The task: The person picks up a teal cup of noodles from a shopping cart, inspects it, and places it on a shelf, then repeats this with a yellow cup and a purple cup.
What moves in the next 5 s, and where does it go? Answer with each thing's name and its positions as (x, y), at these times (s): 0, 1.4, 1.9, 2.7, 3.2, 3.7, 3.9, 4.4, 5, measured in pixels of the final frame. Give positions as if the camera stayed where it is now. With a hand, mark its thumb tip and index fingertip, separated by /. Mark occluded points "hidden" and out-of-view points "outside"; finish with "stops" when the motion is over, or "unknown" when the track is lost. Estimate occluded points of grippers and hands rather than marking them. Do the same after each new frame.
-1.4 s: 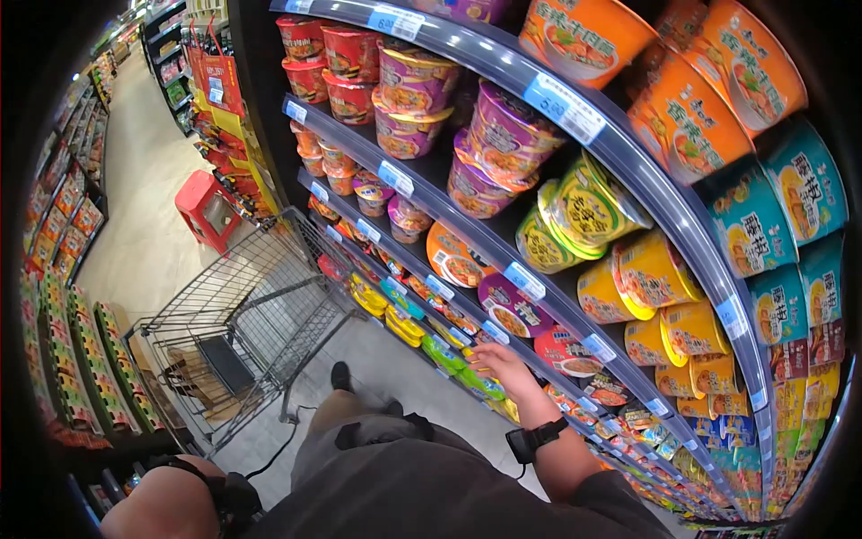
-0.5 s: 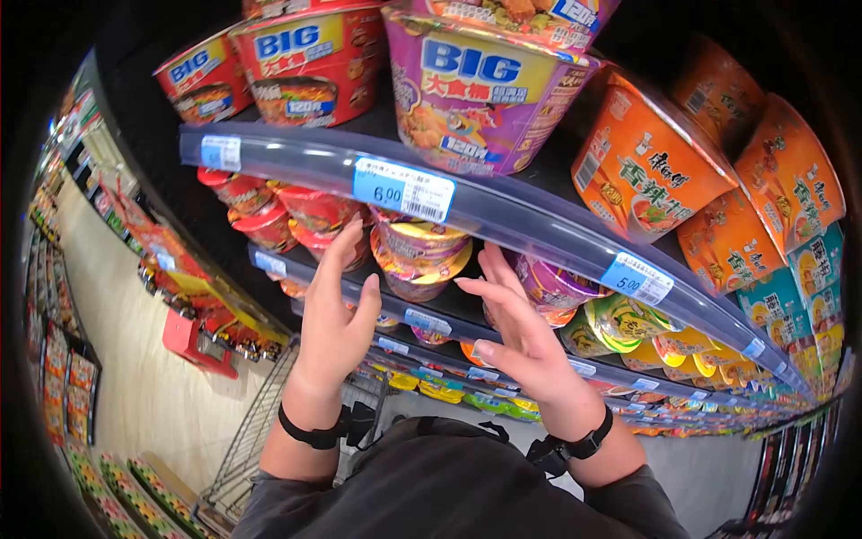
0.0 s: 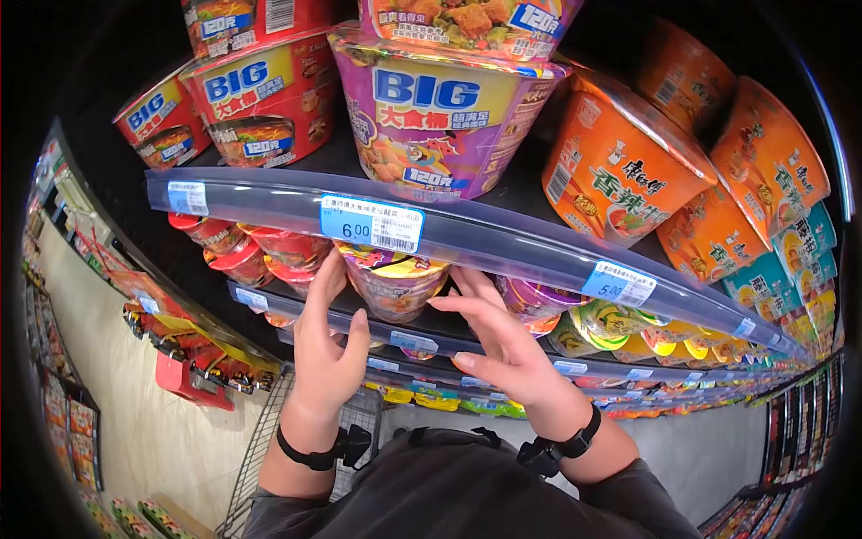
purple noodle cup with yellow rim: (393, 269) (421, 538) outside (321, 533) (348, 503) stops
left hand: (360, 313)/(337, 253) outside outside outside (347, 517)/(350, 520) (358, 517)/(362, 517) (352, 519)/(355, 517) outside outside
right hand: (456, 362)/(434, 305) (488, 531)/(438, 517) outside (324, 525)/(323, 514) (347, 492)/(352, 489) (352, 491)/(354, 489) (352, 492)/(353, 489) (337, 491)/(337, 490) (460, 508)/(456, 507)

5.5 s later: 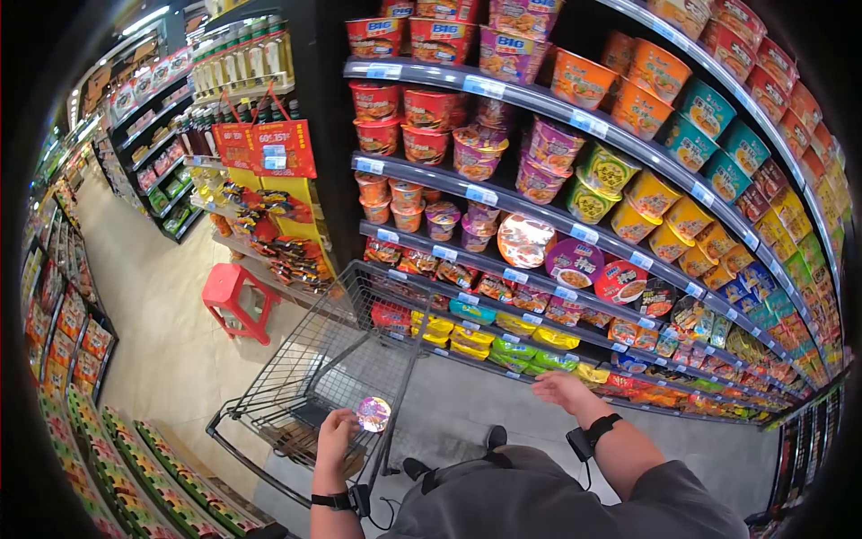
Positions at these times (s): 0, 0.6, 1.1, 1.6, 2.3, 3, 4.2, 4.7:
purple noodle cup with purple rim: (554, 144) (554, 144) (554, 144) (554, 144) (554, 144) (552, 150) (593, 275) (490, 366)
left hand: (347, 420)/(351, 412) (444, 375)/(446, 365) (523, 344)/(522, 333) (506, 285)/(507, 270) (520, 148)/(520, 131) (526, 153)/(517, 128) (580, 316)/(567, 277) (487, 423)/(461, 381)
right hand: (545, 378)/(537, 380) (617, 376)/(609, 375) (653, 366)/(645, 363) (640, 310)/(631, 307) (600, 203)/(588, 175) (591, 190)/(578, 161) (650, 295)/(615, 268) (569, 360)/(515, 342)

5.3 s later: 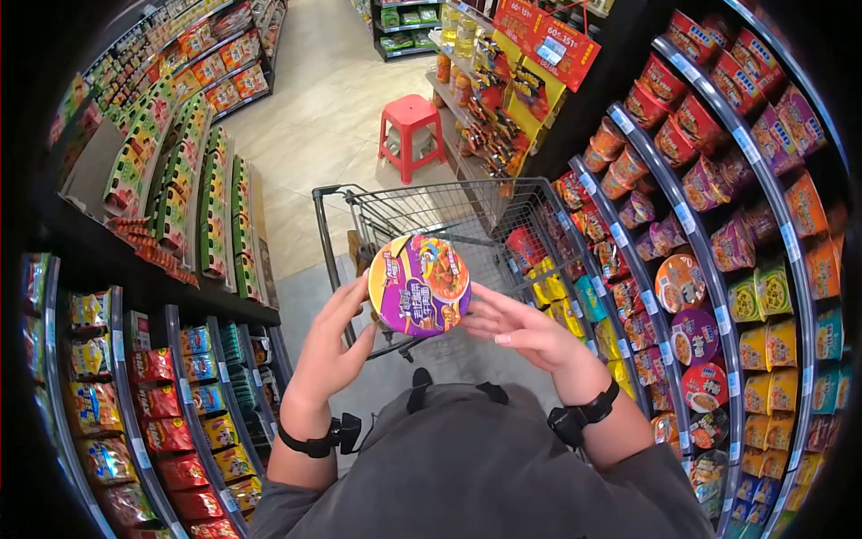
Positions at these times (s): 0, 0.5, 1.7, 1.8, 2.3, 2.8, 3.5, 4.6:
purple noodle cup with purple rim: (419, 286) (418, 259) (451, 296) stops
left hand: (373, 332)/(373, 276) (367, 290)/(374, 253) (437, 300)/(432, 305) (439, 298)/(433, 303) (436, 282)/(434, 285) (380, 276)/(383, 267) (395, 302)/(401, 292) (654, 343)/(659, 335)
right hand: (500, 340)/(472, 285) (488, 297)/(464, 264) (463, 285)/(457, 289) (464, 283)/(459, 287) (473, 283)/(470, 286) (501, 265)/(493, 270) (566, 316)/(556, 313) (695, 431)/(692, 423)

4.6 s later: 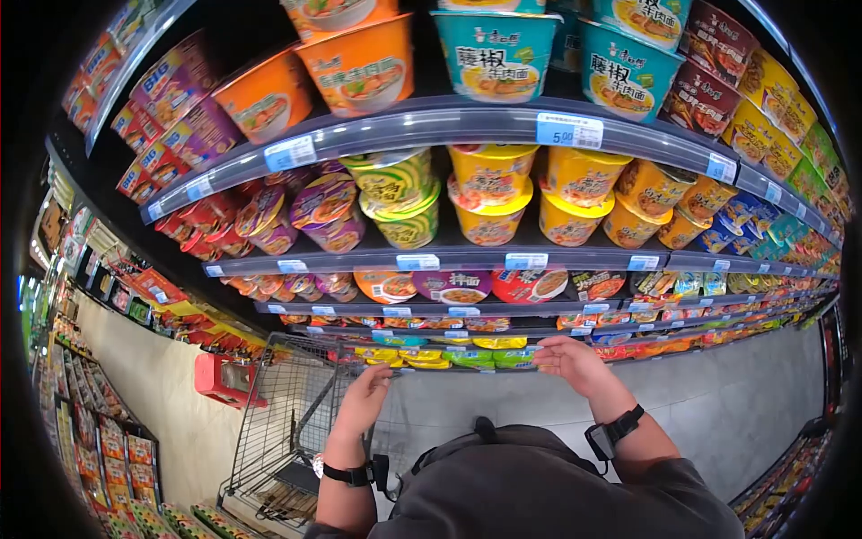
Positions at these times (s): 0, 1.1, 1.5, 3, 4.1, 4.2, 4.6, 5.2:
green and yellow noodle cup: (392, 178) (392, 178) (392, 193) (364, 364) (266, 538) (268, 535) (269, 506) (312, 475)
left hand: (387, 385)/(389, 368) (334, 234)/(333, 202) (343, 212)/(342, 178) (349, 435)/(326, 381) outside outside (272, 524)/(271, 514) (315, 492)/(319, 493)
right hand: (555, 346)/(543, 343) (465, 244)/(439, 201) (446, 227)/(424, 180) (447, 396)/(413, 361) (278, 538)/(276, 523) (280, 534)/(280, 520) (274, 497)/(277, 492) (308, 462)/(314, 463)

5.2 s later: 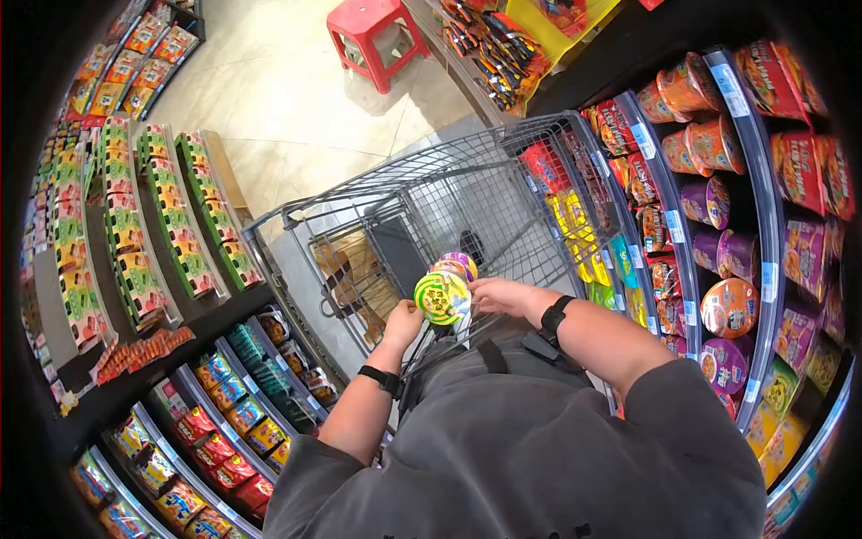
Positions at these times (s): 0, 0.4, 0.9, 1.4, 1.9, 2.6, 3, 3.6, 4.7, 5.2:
green and yellow noodle cup: (780, 387) (780, 387) (780, 387) (780, 387) (780, 387) (780, 387) (780, 387) (780, 387) (759, 422) (716, 442)
left hand: (418, 309)/(413, 305) (418, 308)/(413, 304) (406, 317)/(403, 300) (362, 342)/(359, 316) (436, 366)/(443, 339) (666, 402)/(681, 387) (704, 418)/(721, 406) (762, 404)/(784, 386) (746, 432)/(773, 414) (692, 462)/(723, 440)
right hand: (472, 300)/(462, 290) (472, 288)/(463, 283) (493, 280)/(486, 271) (557, 356)/(550, 343) (605, 406)/(598, 390) (675, 458)/(676, 445) (698, 468)/(703, 453) (736, 462)/(756, 448) (725, 476)/(740, 463) (701, 487)/(712, 465)

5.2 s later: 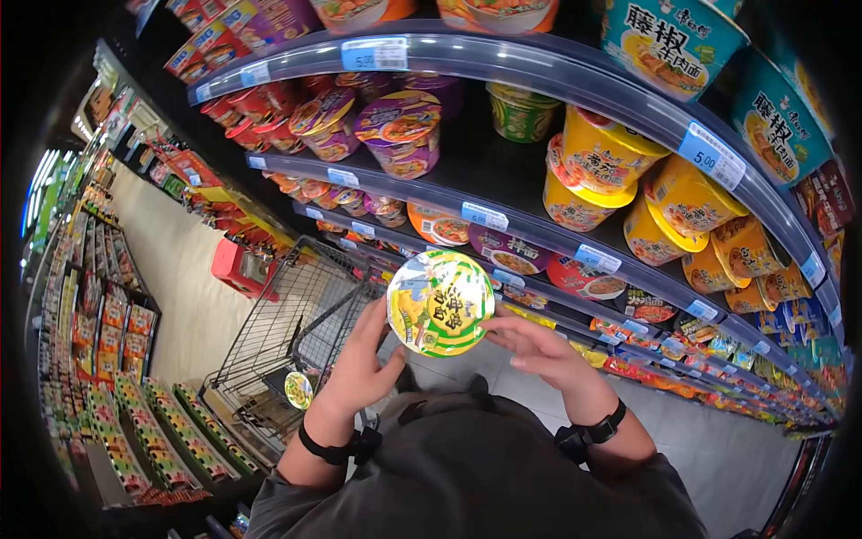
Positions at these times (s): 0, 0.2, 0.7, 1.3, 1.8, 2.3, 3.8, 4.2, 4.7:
green and yellow noodle cup: (440, 303) (410, 320) (271, 381) (216, 426) (221, 406) (265, 330) (346, 352) stops
left hand: (400, 348)/(393, 293) (375, 364)/(360, 310) (275, 420)/(249, 380) (227, 456)/(209, 428) (230, 435)/(215, 409) (258, 351)/(259, 343) (336, 349)/(337, 353) (294, 339)/(297, 335) (227, 402)/(226, 391)
right hand: (514, 364)/(483, 325) (487, 376)/(453, 340) (334, 409)/(307, 381) (239, 437)/(233, 419) (235, 404)/(234, 395) (274, 327)/(278, 314) (349, 346)/(360, 341) (333, 328)/(342, 328) (320, 336)/(322, 332)

